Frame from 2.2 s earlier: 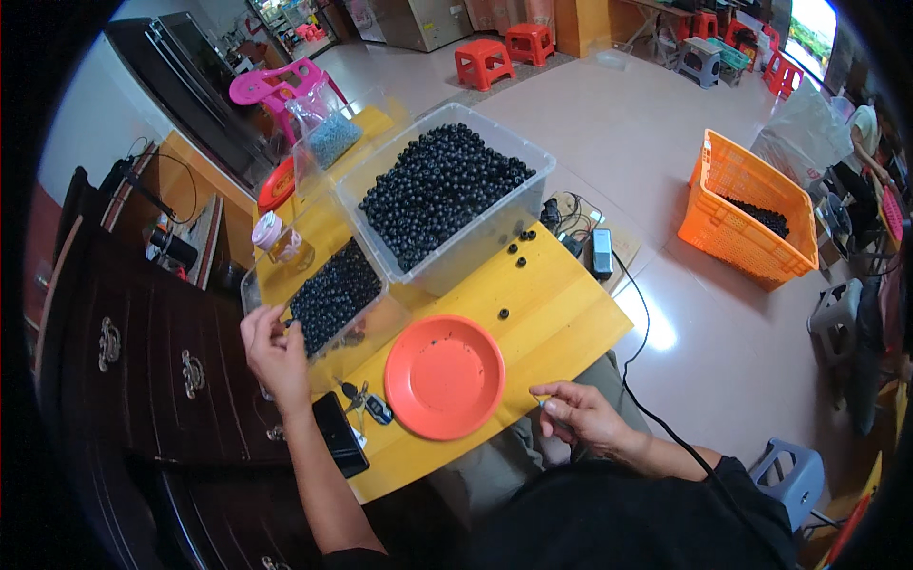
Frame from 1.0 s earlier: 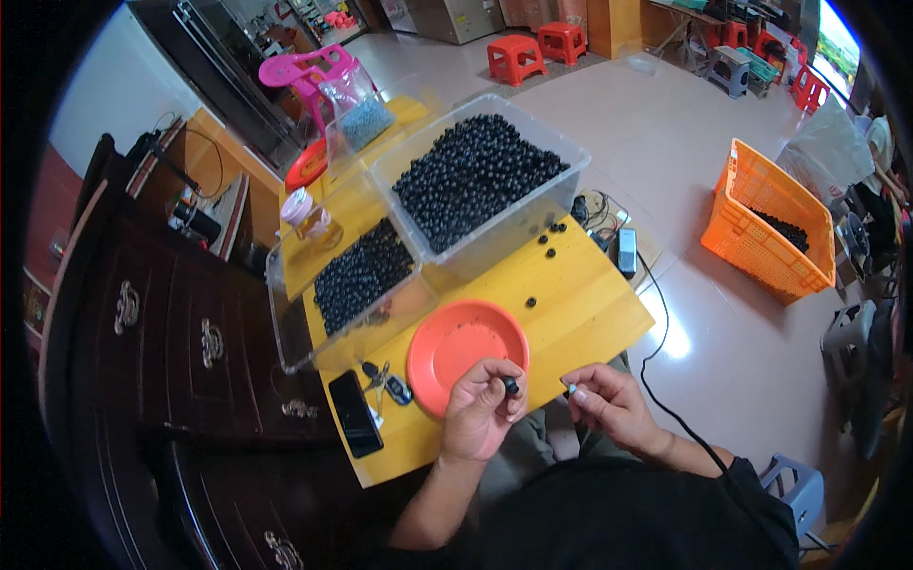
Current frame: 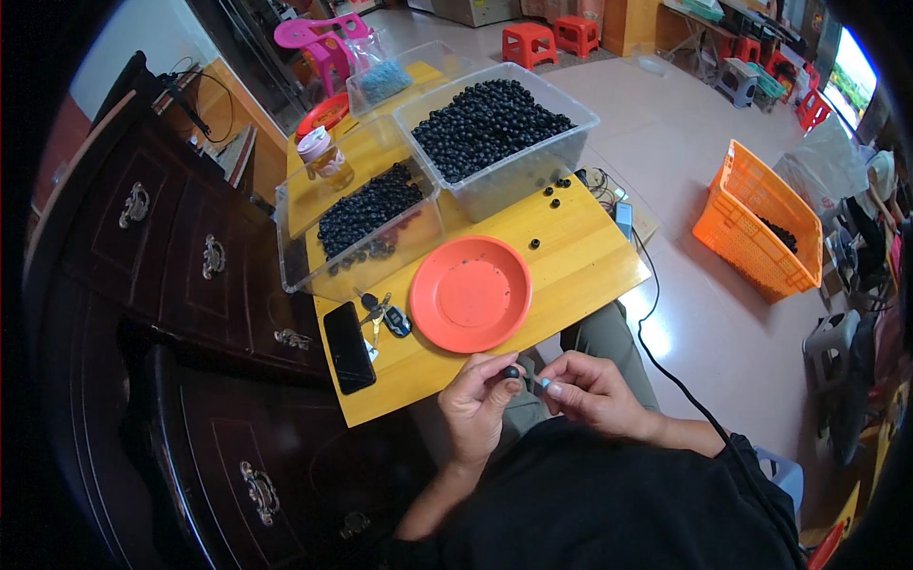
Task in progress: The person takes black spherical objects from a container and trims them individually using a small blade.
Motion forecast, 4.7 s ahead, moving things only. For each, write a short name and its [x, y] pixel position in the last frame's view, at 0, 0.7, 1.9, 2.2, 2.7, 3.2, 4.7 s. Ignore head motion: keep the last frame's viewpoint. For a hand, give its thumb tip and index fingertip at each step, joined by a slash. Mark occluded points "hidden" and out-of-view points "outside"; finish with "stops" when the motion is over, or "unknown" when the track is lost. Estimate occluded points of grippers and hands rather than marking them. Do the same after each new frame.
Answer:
small blade with light blue handle: [542, 382] [534, 388] [538, 381] [537, 392] [538, 393] [541, 382] [585, 326]
small black sphere: [511, 373] [520, 381] [525, 384] [523, 387] [523, 390] [522, 389] hidden
left hand: [523, 381]/[510, 355] [516, 387]/[507, 371] [525, 390]/[513, 379] [522, 392]/[511, 380] [522, 394]/[512, 382] [523, 394]/[513, 384] [531, 130]/[526, 125]
right hand: [551, 388]/[544, 387] [543, 400]/[531, 372] [547, 394]/[532, 378] [544, 403]/[530, 380] [545, 407]/[530, 383] [549, 392]/[534, 374] [577, 334]/[570, 326]

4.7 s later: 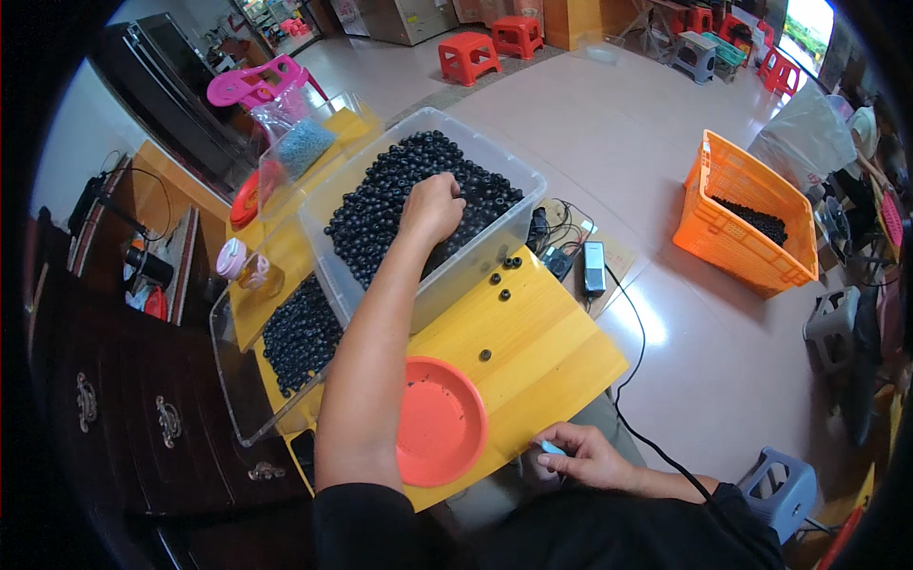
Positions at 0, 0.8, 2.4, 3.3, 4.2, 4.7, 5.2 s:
small blade with light blue handle: [551, 447] [564, 448] [489, 567] outside [498, 554] [490, 546] [505, 532]
small black sphere: hidden [501, 446] [472, 559] [476, 564] [485, 553] [483, 551] [484, 544]
left hand: [461, 203]/[455, 196] [503, 449]/[495, 431] [475, 565]/[463, 553] outside/[464, 559] [488, 556]/[476, 549] [485, 556]/[473, 547] [488, 549]/[474, 540]
right hand: [542, 460]/[534, 447] [559, 461]/[553, 444] outside/[486, 556] outside/[487, 566] [506, 561]/[494, 548] [497, 552]/[484, 538] [497, 547]/[484, 524]

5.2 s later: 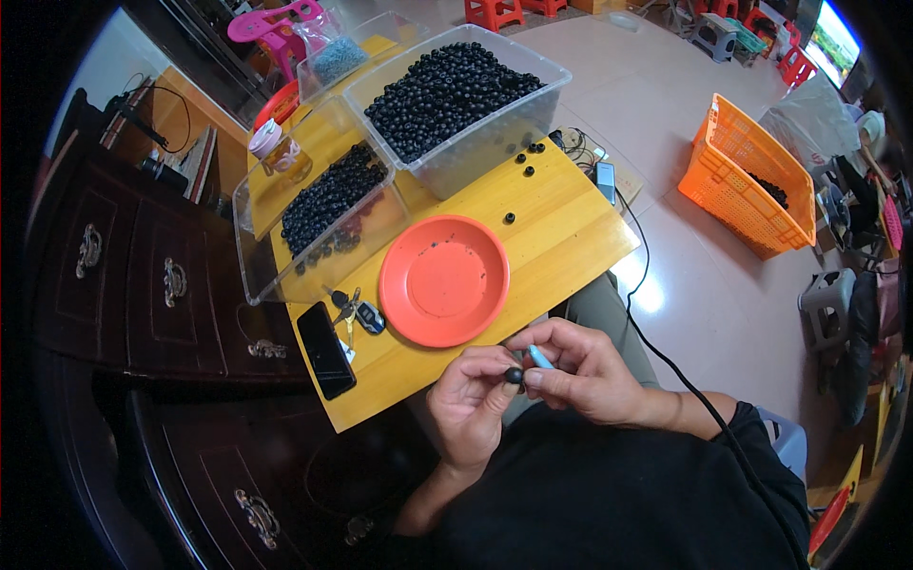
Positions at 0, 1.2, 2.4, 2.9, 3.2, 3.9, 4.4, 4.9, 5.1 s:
small blade with light blue handle: [538, 356] [534, 376] [571, 311] [592, 288] [561, 277] [546, 357] [551, 363] [530, 390] [529, 388]
small black sphere: hidden hidden hidden hidden [519, 298] [510, 380] [519, 386] [511, 381] [511, 380]
right hand: [529, 375]/[515, 348] [542, 391]/[528, 361] [566, 317]/[556, 312] [583, 297]/[575, 291] [552, 285]/[541, 291] [527, 378]/[525, 376] [529, 385]/[533, 381] [544, 400]/[529, 375] [542, 400]/[527, 374]

